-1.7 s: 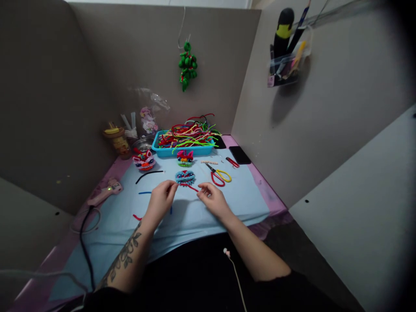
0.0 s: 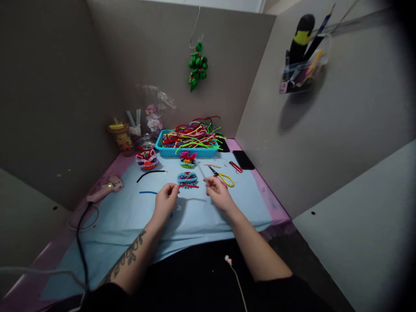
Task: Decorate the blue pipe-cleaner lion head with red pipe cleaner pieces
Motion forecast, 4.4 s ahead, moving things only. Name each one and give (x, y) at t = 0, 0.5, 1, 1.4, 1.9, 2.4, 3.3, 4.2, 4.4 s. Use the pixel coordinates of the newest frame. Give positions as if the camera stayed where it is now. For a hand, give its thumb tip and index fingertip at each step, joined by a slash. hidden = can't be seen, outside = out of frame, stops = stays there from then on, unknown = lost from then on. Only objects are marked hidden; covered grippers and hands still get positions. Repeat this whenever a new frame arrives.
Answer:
red pipe cleaner: (187, 186) (187, 188) (187, 190) (190, 193) (190, 192) (192, 193) (194, 196) (195, 186) (195, 186)
thin white stick: (202, 173) (202, 175) (195, 189) (189, 190) (193, 191) (195, 192) (197, 197) (199, 186) (199, 186)
left hand: (178, 186)/(179, 191) (183, 192)/(184, 182) (186, 191)/(188, 193) (189, 193)/(191, 196) (190, 194)/(191, 194) (189, 195)/(188, 197) (193, 196)/(191, 197) (191, 191)/(191, 192) (191, 191)/(190, 193)
right hand: (207, 188)/(204, 182) (200, 189)/(198, 189) (203, 191)/(196, 191) (197, 194)/(194, 192) (200, 194)/(192, 189) (199, 194)/(192, 190) (198, 196)/(194, 198) (204, 190)/(199, 186) (203, 190)/(198, 186)

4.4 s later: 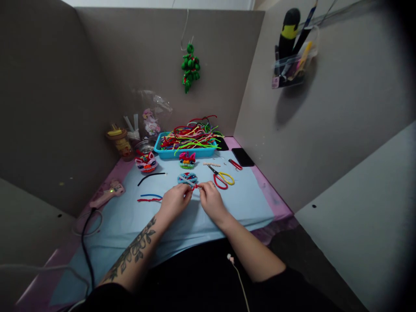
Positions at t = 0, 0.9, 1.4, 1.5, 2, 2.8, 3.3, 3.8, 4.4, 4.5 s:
red pipe cleaner: (194, 186) (192, 194) (193, 195) (194, 192) (196, 186) (194, 188) (194, 190) (191, 198) (196, 186) (197, 185)
thin white stick: (198, 186) (198, 195) (196, 195) (197, 192) (199, 187) (198, 188) (198, 191) (195, 198) (201, 188) (201, 188)
right hand: (202, 190)/(197, 187) (202, 194)/(193, 195) (198, 195)/(195, 196) (200, 194)/(196, 194) (202, 190)/(199, 188) (203, 191)/(196, 188) (203, 194)/(196, 190) (200, 198)/(192, 200) (201, 190)/(200, 189) (203, 189)/(201, 188)

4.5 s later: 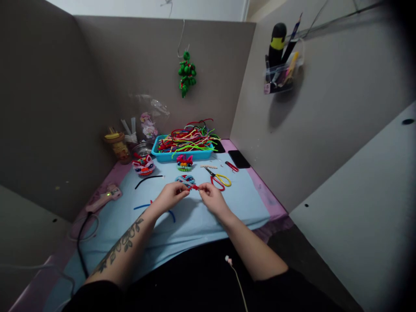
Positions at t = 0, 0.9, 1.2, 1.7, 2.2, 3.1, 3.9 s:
red pipe cleaner: (194, 187) (192, 194) (190, 200) (194, 191) (197, 186) (192, 191) (194, 192)
thin white stick: (199, 190) (196, 195) (195, 200) (198, 193) (207, 202) (199, 193) (199, 192)
right hand: (200, 191)/(198, 190) (201, 197)/(195, 196) (199, 199)/(191, 200) (199, 197)/(198, 194) (201, 192)/(202, 190) (202, 194)/(196, 192) (202, 193)/(200, 193)

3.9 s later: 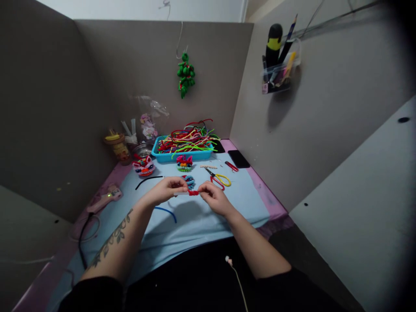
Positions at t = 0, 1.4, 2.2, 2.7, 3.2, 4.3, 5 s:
left hand: (189, 190)/(187, 192) (188, 184)/(187, 190) (186, 187)/(187, 189) (186, 189)/(188, 191) (187, 186)/(183, 195) (181, 193)/(181, 187) (182, 199)/(179, 185)
right hand: (201, 193)/(199, 193) (204, 190)/(197, 188) (196, 191)/(198, 193) (195, 197)/(196, 198) (198, 193)/(196, 193) (191, 192)/(189, 190) (196, 196)/(195, 196)

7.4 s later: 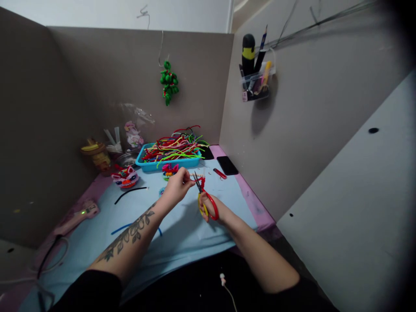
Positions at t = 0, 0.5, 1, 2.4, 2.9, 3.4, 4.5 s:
red pipe cleaner: (203, 183) (203, 186) (203, 183) (168, 197) (170, 197) (169, 197) (167, 195)
thin white stick: (203, 190) (201, 199) (200, 199) (176, 200) (178, 199) (176, 198) (174, 196)
scissors with red and yellow handles: (204, 198) (220, 185) (226, 192) stops
red pipe cleaner offcut: (192, 181) (154, 173) hidden hidden hidden hidden hidden
left hand: (195, 183)/(188, 181) (162, 154)/(160, 154) (182, 160)/(181, 159) (166, 196)/(169, 203) (166, 195)/(166, 202) (165, 195)/(166, 199) (162, 194)/(164, 194)
right hand: (203, 192)/(200, 205) (219, 189)/(222, 189) (203, 188)/(209, 185) (171, 198)/(172, 199) (172, 200)/(169, 195) (174, 198)/(170, 197) (174, 197)/(172, 194)

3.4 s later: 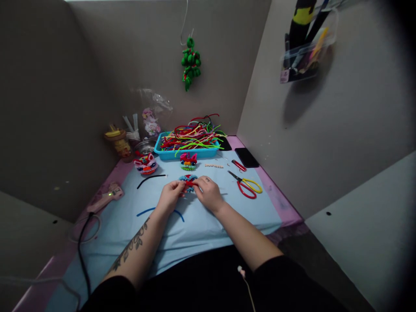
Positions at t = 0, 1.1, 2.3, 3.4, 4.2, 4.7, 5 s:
red pipe cleaner: (190, 184) (189, 182) (189, 183) (184, 179) (159, 173) (187, 185) (192, 183)
thin white stick: (198, 185) (196, 184) (197, 185) (194, 181) (206, 174) (223, 183) (223, 183)
left hand: (186, 182)/(187, 186) (184, 181)/(185, 181) (185, 183)/(183, 181) (177, 177)/(177, 179) (167, 174)/(165, 171) (192, 189)/(191, 186) (190, 187)/(190, 182)
right hand: (195, 185)/(191, 184) (196, 185)/(193, 182) (196, 185)/(192, 184) (194, 184)/(192, 177) (217, 176)/(213, 174) (192, 185)/(191, 184) (196, 182)/(196, 182)

